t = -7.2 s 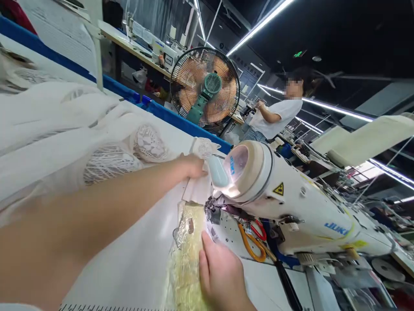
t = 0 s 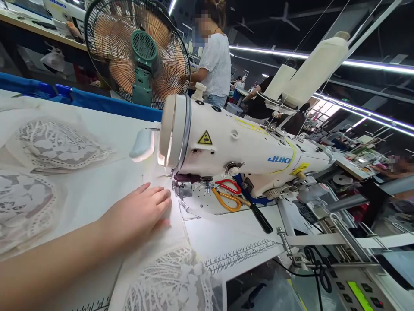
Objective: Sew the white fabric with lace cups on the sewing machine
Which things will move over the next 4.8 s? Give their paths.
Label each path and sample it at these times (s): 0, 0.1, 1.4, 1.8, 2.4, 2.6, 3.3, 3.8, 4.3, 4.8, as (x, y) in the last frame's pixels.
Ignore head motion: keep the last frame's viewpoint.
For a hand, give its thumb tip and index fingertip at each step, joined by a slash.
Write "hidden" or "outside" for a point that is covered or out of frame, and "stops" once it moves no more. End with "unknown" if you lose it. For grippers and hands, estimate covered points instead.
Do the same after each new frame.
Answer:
white fabric with lace cups: (165, 281) (166, 279) (156, 238) (156, 239) (147, 240) (142, 245) (138, 238) (133, 233) (136, 229) (131, 221)
left hand: (165, 216)/(167, 206) (165, 223)/(170, 216) (174, 208)/(175, 207) (174, 212)/(174, 203) (144, 237)/(171, 215) (158, 233)/(172, 235) (157, 216)/(176, 221) (152, 211)/(168, 221) (161, 217)/(174, 219) (156, 193)/(169, 199)

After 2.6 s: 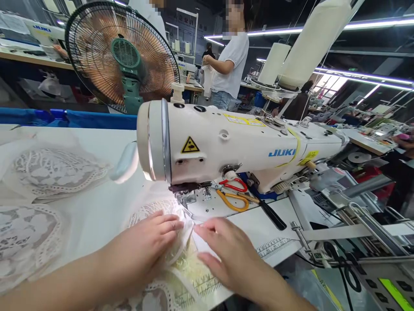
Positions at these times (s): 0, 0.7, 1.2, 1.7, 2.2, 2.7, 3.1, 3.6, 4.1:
white fabric with lace cups: (148, 263) (144, 256) (140, 250) (141, 246) (136, 237) (136, 221) (159, 219) (146, 229) (149, 233)
left hand: (164, 248)/(179, 246) (161, 230)/(182, 231) (156, 224)/(174, 232) (165, 230)/(179, 229) (158, 205)/(173, 208) (147, 189)/(163, 193) (164, 210)/(165, 225) (157, 205)/(151, 206) (154, 217)/(166, 218)
right hand: (198, 256)/(186, 236) (190, 260)/(185, 246) (184, 249)/(186, 231) (178, 253)/(183, 224) (179, 245)/(181, 212) (178, 248)/(183, 214) (181, 235)/(177, 222) (157, 265)/(160, 260) (172, 258)/(172, 248)

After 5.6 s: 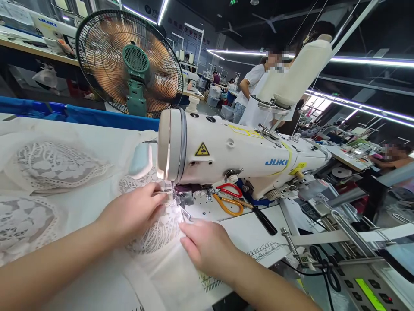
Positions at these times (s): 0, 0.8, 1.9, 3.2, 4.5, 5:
white fabric with lace cups: (154, 220) (158, 217) (157, 209) (157, 207) (151, 199) (152, 197)
left hand: (158, 203)/(158, 204) (144, 224)/(153, 194) (153, 195)/(154, 180) (168, 227)/(172, 208) (175, 235)/(178, 214) (178, 237)/(178, 214)
right hand: (181, 242)/(183, 240) (185, 236)/(174, 219) (159, 273)/(164, 246) (167, 282)/(172, 244) (177, 270)/(175, 248) (182, 261)/(177, 247)

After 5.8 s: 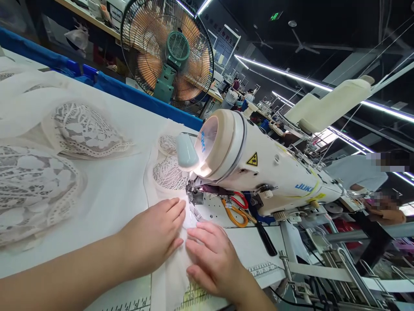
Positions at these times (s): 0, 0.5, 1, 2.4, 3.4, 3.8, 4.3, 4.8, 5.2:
white fabric with lace cups: (168, 186) (167, 184) (168, 184) (169, 182) (177, 182) (178, 182) (174, 181) (174, 180) (176, 174)
left hand: (184, 235)/(186, 214) (177, 225)/(180, 202) (179, 227)/(182, 206) (181, 222)/(175, 228) (177, 223)/(178, 211) (176, 233)/(187, 218) (167, 220)/(174, 208) (171, 242)/(184, 229) (173, 234)/(186, 227)
right hand: (188, 271)/(185, 247) (184, 280)/(181, 255) (184, 281)/(181, 254) (198, 270)/(196, 244) (202, 258)/(202, 243) (201, 259)/(201, 243) (189, 279)/(190, 253) (193, 278)/(193, 252) (195, 273)/(195, 247)

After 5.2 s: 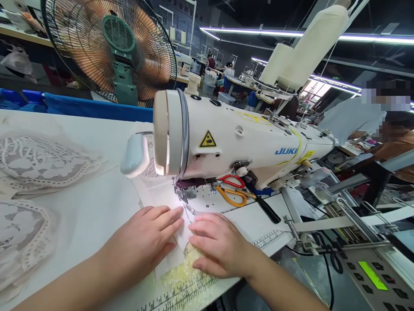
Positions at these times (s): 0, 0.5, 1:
left hand: (170, 237)/(182, 226) (169, 241)/(184, 241) (174, 231)/(179, 227)
right hand: (191, 270)/(191, 244) (189, 258)/(190, 237) (179, 253)/(183, 221)

